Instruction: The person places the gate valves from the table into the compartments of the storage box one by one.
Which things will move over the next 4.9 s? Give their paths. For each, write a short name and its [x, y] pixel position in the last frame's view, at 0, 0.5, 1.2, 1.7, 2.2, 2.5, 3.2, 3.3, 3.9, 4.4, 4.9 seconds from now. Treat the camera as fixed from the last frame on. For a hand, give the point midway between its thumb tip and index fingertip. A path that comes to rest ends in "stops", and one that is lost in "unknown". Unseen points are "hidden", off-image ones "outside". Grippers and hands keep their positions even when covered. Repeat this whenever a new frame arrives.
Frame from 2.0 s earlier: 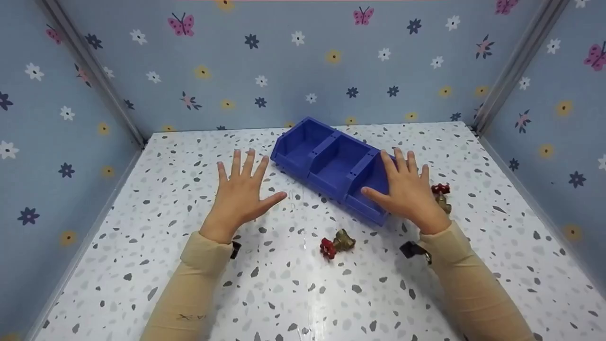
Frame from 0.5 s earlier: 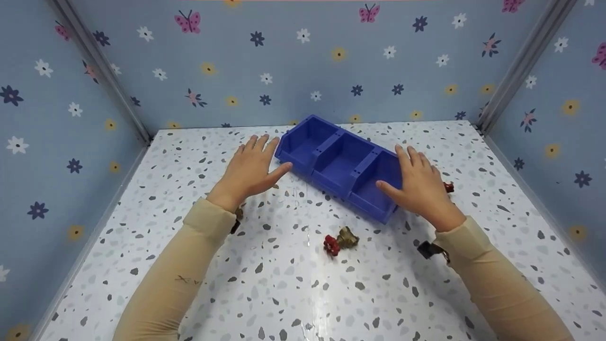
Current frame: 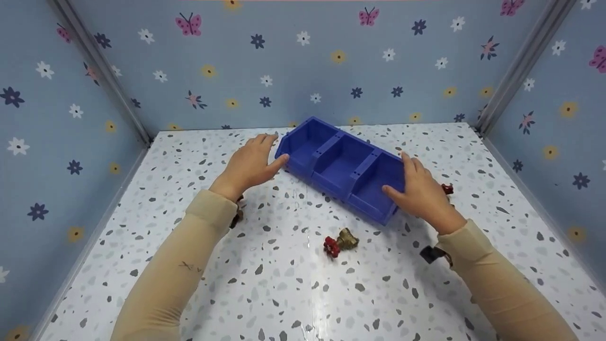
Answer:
blue three-compartment storage box: [345, 168] [345, 168] [345, 168] [345, 167] [344, 167] [343, 167] [335, 168] [334, 169] [330, 168] stops
left hand: [276, 143] [279, 136] [277, 136] [278, 136] [280, 137] [278, 139] [265, 147] [263, 149] [257, 156] [255, 158] [253, 162]
right hand: [386, 166] [391, 168] [392, 175] [390, 181] [390, 182] [390, 181] [390, 174] [390, 174] [389, 170] [386, 166] [384, 162]

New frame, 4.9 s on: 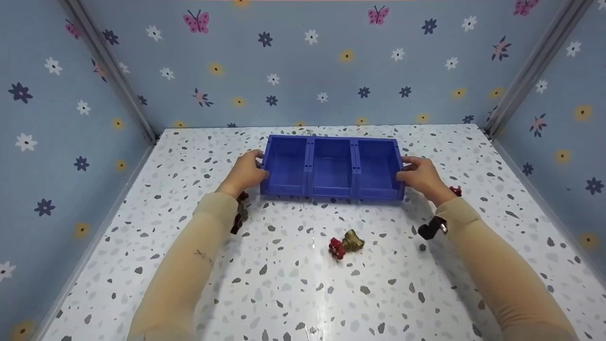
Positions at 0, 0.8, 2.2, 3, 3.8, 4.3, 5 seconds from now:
right hand: [391, 163] [387, 160] [399, 153] [413, 158] [427, 167] [435, 177] [441, 193]

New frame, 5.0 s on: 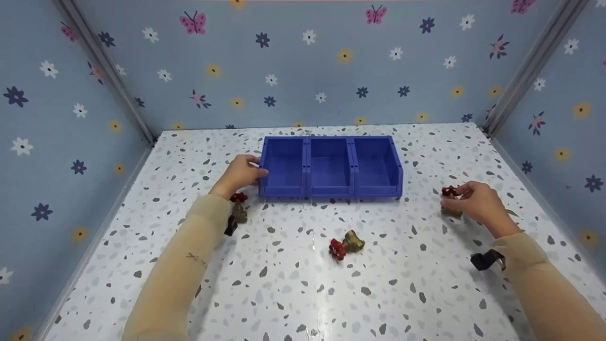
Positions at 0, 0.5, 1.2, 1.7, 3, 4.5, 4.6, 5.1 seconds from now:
brass gate valve with red handwheel: [451, 201] [452, 200] [451, 199] [451, 198] [446, 182] [431, 166] [428, 165] [420, 161]
right hand: [441, 193] [440, 201] [438, 204] [438, 204] [432, 184] [417, 169] [415, 168] [407, 163]

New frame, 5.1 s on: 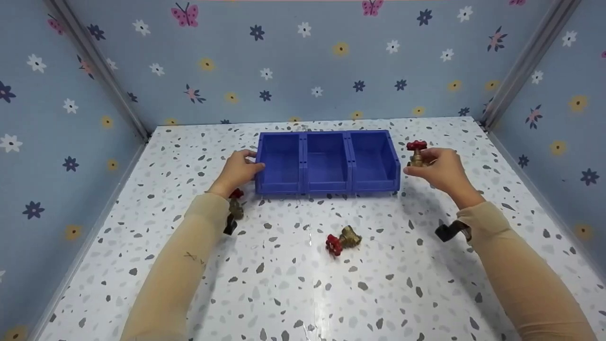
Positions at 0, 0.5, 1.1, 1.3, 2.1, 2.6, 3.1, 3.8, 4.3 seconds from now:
brass gate valve with red handwheel: [417, 155] [407, 151] [397, 149] [393, 148] [381, 150] [376, 152] [370, 155] [365, 161] [364, 163]
right hand: [404, 157] [394, 154] [385, 152] [380, 151] [368, 151] [364, 152] [361, 154] [357, 158] [355, 160]

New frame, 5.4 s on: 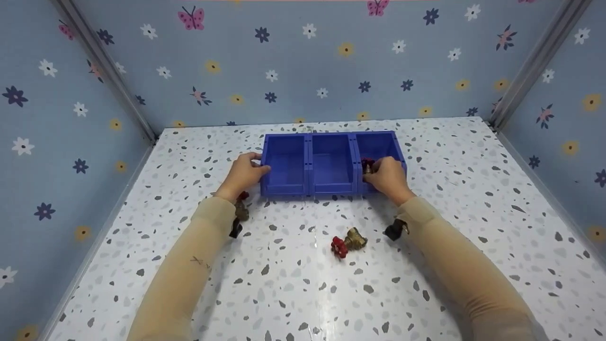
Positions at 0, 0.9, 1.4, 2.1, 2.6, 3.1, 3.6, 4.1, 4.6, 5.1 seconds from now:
right hand: [361, 172] [366, 155] [364, 154] [356, 163] [352, 171] [349, 183] [346, 194] [343, 212] [345, 224] [345, 235]

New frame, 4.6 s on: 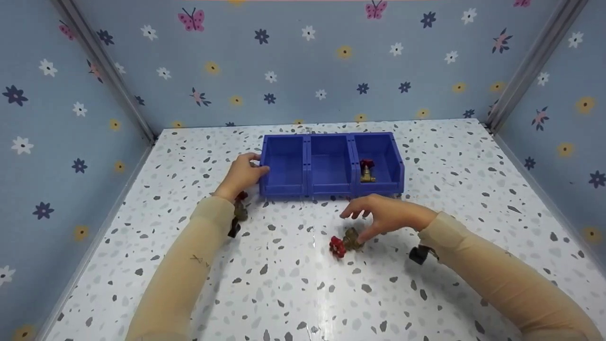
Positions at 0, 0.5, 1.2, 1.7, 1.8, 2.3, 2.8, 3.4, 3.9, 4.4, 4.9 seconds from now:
brass gate valve with red handwheel: [347, 242] [347, 242] [347, 243] [346, 242] [347, 241] [346, 242] [346, 242] [341, 231] [338, 220] [337, 211] [337, 200]
right hand: [343, 224] [343, 235] [345, 239] [345, 239] [345, 239] [347, 239] [347, 242] [340, 234] [336, 225] [334, 215] [333, 204]

